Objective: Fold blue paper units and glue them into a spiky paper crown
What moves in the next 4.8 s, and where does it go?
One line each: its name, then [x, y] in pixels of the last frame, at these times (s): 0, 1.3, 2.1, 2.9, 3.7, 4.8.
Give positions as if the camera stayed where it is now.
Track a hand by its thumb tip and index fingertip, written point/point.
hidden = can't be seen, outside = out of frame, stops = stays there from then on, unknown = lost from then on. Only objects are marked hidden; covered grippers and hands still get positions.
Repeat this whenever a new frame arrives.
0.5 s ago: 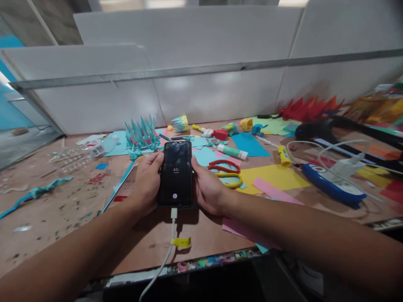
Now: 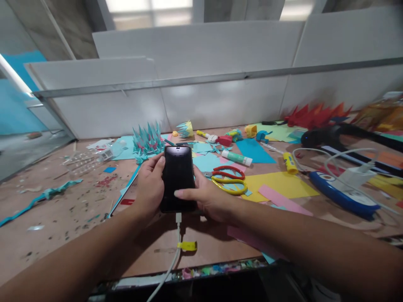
black smartphone with white charging cable: [178, 178] [176, 176] [177, 177] [187, 193] [189, 194] [179, 182]
left hand: [166, 156]/[168, 154] [162, 159]/[161, 156] [163, 159]/[163, 156] [176, 166]/[180, 166] [180, 169]/[179, 165] [166, 162]/[170, 161]
right hand: [175, 192]/[178, 164] [177, 209]/[176, 163] [175, 198]/[176, 165] [194, 161]/[190, 163] [195, 164]/[193, 168] [186, 196]/[182, 157]

